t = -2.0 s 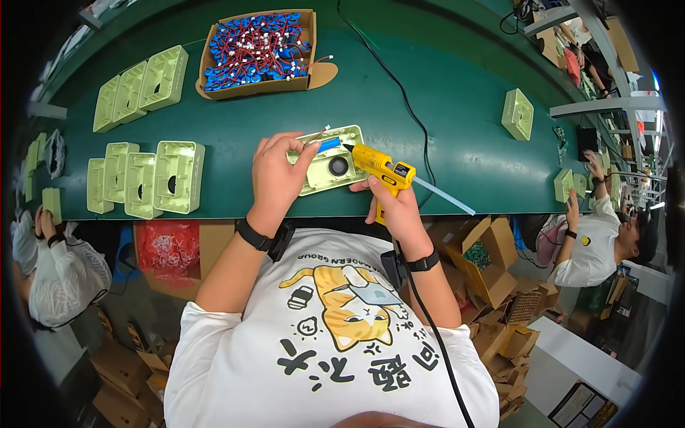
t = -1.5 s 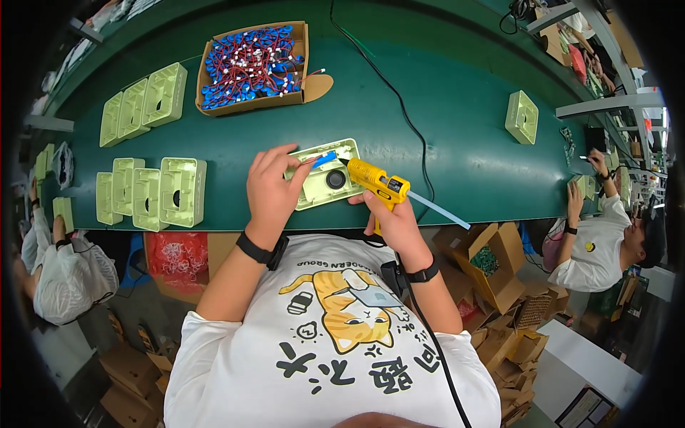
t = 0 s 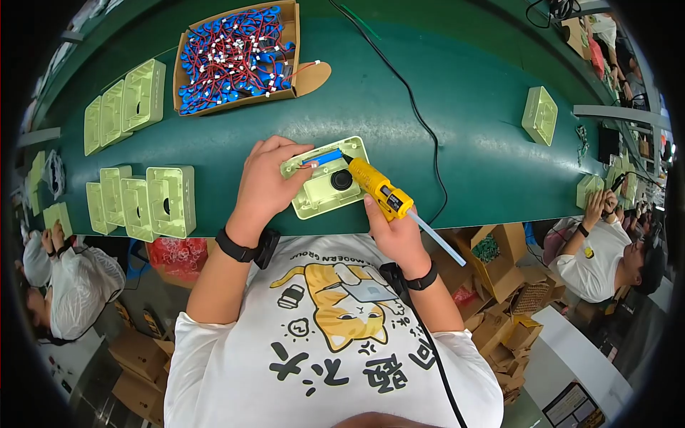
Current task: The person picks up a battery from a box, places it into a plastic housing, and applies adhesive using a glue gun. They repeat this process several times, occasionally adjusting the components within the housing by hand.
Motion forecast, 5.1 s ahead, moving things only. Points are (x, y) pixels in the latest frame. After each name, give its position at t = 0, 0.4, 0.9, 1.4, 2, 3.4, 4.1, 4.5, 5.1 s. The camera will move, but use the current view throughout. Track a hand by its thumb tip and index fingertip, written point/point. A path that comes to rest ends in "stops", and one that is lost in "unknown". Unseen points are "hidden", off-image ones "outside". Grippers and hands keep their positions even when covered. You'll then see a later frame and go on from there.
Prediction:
yellow hot glue gun: (379, 190) (383, 192) (384, 189) (380, 190) (356, 188) (348, 194) (347, 185) (346, 187) (351, 190)
left hand: (308, 165)/(309, 149) (311, 164)/(313, 148) (310, 166)/(312, 147) (310, 165)/(313, 147) (297, 179)/(299, 169) (295, 183)/(297, 177) (297, 182)/(298, 177) (297, 182)/(297, 176) (299, 186)/(282, 154)
right hand: (363, 202)/(361, 198) (366, 202)/(363, 195) (367, 200)/(367, 193) (366, 201)/(367, 192) (345, 206)/(347, 205) (338, 212)/(342, 206) (336, 203)/(341, 200) (333, 205)/(341, 202) (346, 207)/(344, 202)

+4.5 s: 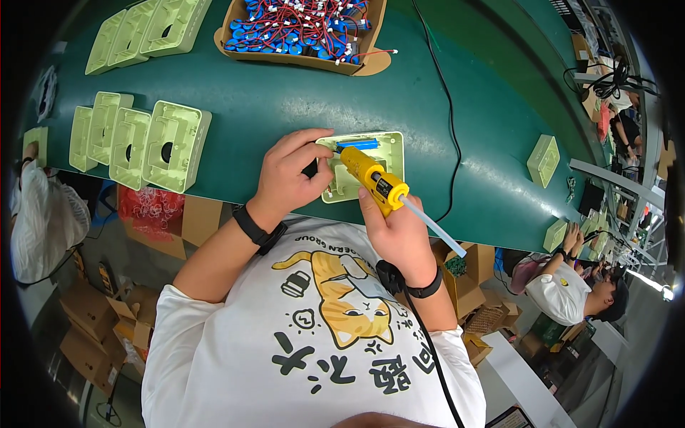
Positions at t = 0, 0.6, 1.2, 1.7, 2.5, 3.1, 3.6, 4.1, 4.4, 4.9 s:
yellow hot glue gun: (375, 179) (377, 183) (453, 235) (466, 206) (447, 175) (446, 172) (442, 170) (443, 170) (446, 172) (388, 195)
light green plastic housing: (361, 167) (356, 164) (454, 168) (530, 213) stops
light green plastic housing: (130, 148) (130, 148) (130, 148) (130, 148) (208, 178) (357, 190) stops
light green plastic housing: (175, 147) (175, 147) (175, 147) (175, 147) (253, 123) (354, 122) stops
blue battery with wire lead: (358, 144) (354, 142) (459, 154) (534, 204) stops
blue battery with wire lead: hidden hidden hidden hidden hidden hidden hidden (321, 31) (239, 67) (263, 115)
blue battery with wire lead: hidden hidden hidden hidden hidden hidden hidden hidden (247, 23) (258, 104)
left hand: (322, 160)/(325, 155) (324, 165)/(321, 128) (437, 185)/(473, 150) (248, 121)/(258, 105) (216, 145)/(225, 136) (352, 49)/(353, 44) (333, 25)/(331, 21) (309, 8)/(317, 5) outside (242, 83)/(247, 73)
right hand: (360, 193)/(364, 191) (369, 198)/(365, 193) (448, 252)/(427, 251) (460, 213)/(447, 209) (442, 180)/(429, 177) (441, 177)/(428, 174) (437, 177)/(424, 173) (438, 177)/(426, 172) (439, 178)/(426, 174) (377, 211)/(373, 202)

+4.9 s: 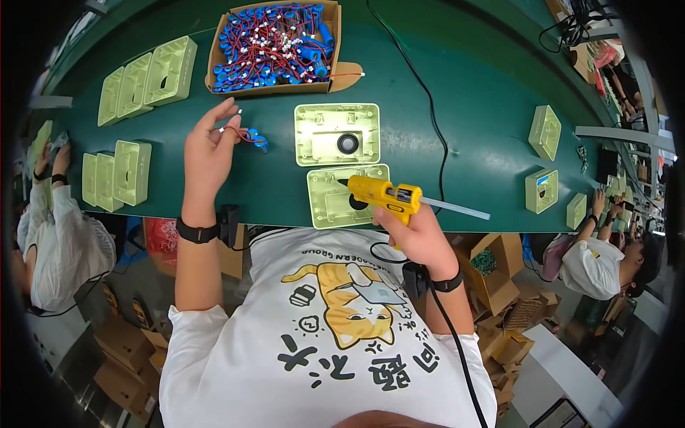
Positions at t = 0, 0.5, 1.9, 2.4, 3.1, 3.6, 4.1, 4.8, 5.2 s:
yellow hot glue gun: (385, 196) (372, 191) (393, 212) (391, 212) (396, 212) (400, 213) (392, 214) (413, 214) (388, 215)
light green plastic housing: (347, 196) (347, 196) (347, 196) (347, 196) (347, 196) (347, 196) (350, 196) (363, 198) (366, 201)
blue battery with wire lead: (260, 142) (282, 172) (345, 172) (345, 178) (352, 176) (353, 175) (345, 175) (357, 181) (364, 183)
blue battery with wire lead: (253, 134) (274, 145) stops
left hand: (236, 117)/(240, 109) (276, 166)/(273, 153) (336, 184)/(341, 176) (337, 191)/(340, 186) (338, 191)/(340, 187) (323, 196)/(340, 187) (321, 224)/(340, 191) (344, 229)/(353, 199) (342, 227)/(336, 185)
right hand: (376, 213)/(373, 205) (362, 205)/(363, 203) (384, 222)/(389, 221) (383, 221)/(386, 220) (385, 222)/(388, 221) (387, 224)/(391, 225) (382, 221)/(386, 218) (400, 221)/(401, 211) (378, 229)/(381, 228)

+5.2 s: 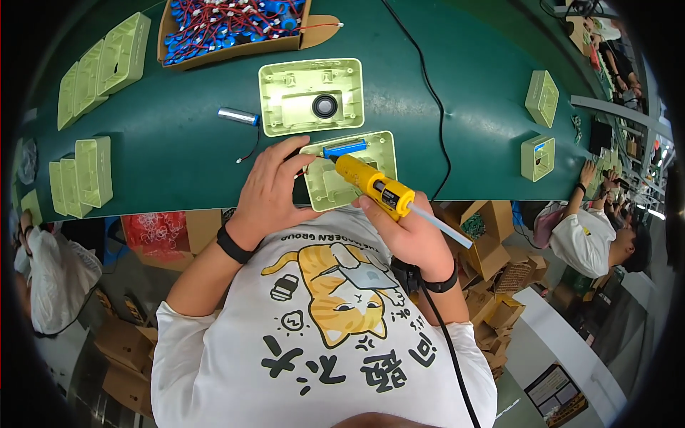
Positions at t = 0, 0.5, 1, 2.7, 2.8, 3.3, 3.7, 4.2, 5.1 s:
yellow hot glue gun: (375, 186) (373, 182) (377, 183) (452, 186) (415, 165) (354, 135) (365, 133) (365, 133) (377, 159)
light green plastic housing: (349, 170) (354, 171) (356, 171) (522, 125) stops
light green plastic housing: (311, 96) (311, 96) (311, 96) (322, 94) (322, 108) (330, 140) (330, 142) (335, 144) (335, 144)
blue battery with wire lead: (345, 149) (353, 149) (354, 149) (518, 117) stops
blue battery with wire lead: (239, 116) (239, 116) (239, 116) (239, 116) (239, 116) (239, 116) (239, 116) (242, 130) (322, 107)
left hand: (323, 201)/(313, 155) (323, 203)/(315, 155) (324, 202)/(315, 155) (300, 133)/(294, 79) (305, 144)/(289, 85) (309, 173)/(294, 119) (307, 175)/(290, 113) (241, 138)/(249, 116) (318, 114)/(311, 98)
right hand: (364, 203)/(367, 201) (358, 199)/(361, 195) (361, 199)/(362, 201) (441, 203)/(423, 203) (406, 179)/(388, 181) (340, 153)/(335, 151) (352, 146)/(347, 150) (354, 148)/(355, 160) (366, 173)/(370, 169)

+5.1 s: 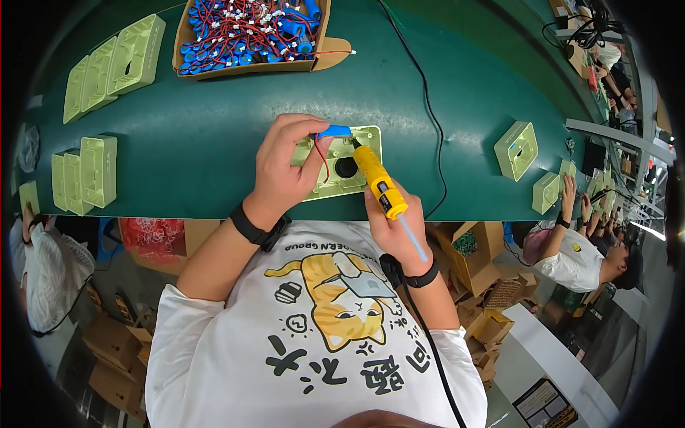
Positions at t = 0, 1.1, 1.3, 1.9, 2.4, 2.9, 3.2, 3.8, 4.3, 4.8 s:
yellow hot glue gun: (379, 182) (394, 182) (392, 182) (389, 189) (381, 191) (380, 190) (379, 190) (392, 190) (369, 177) (360, 180)
blue battery with wire lead: (333, 132) (342, 146) (342, 144) (344, 148) (345, 147) (343, 148) stops
left hand: (327, 137)/(322, 122) (331, 155)/(325, 148) (334, 155)/(328, 149) (320, 165)/(320, 160) (305, 159)/(321, 151) (297, 196)/(323, 152) (299, 202)/(327, 156) (311, 197)/(321, 158) (311, 200)/(314, 165) unknown
right hand: (368, 194)/(371, 191) (378, 193)/(376, 189) (377, 196)/(375, 189) (374, 199)/(373, 181) (369, 203)/(369, 197) (367, 200)/(370, 200) (367, 200)/(369, 190) (379, 202)/(375, 193) (355, 192)/(353, 192) (346, 198)/(349, 199)

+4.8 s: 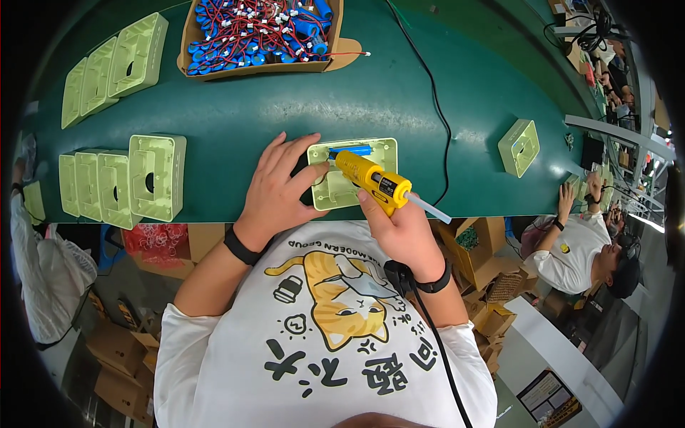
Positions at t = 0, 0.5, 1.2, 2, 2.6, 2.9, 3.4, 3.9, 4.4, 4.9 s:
yellow hot glue gun: (372, 180) (375, 184) (377, 187) (462, 204) (438, 165) (440, 164) (438, 159) stops
light green plastic housing: (351, 173) (353, 173) (349, 170) (553, 178) stops
light green plastic housing: (156, 177) (156, 177) (156, 177) (156, 177) (162, 160) (193, 145) (300, 121) (318, 123) stops
light green plastic housing: (117, 189) (117, 189) (117, 189) (117, 189) (104, 181) (149, 190) (316, 194) (325, 188) stops
blue battery with wire lead: (348, 151) (351, 151) (347, 150) (554, 172) stops
right hand: (359, 197)/(361, 198) (360, 199)/(360, 190) (366, 202)/(358, 203) (460, 218)/(441, 215) (435, 171)/(421, 169) (435, 168)/(421, 168) (433, 165)/(418, 163) stops

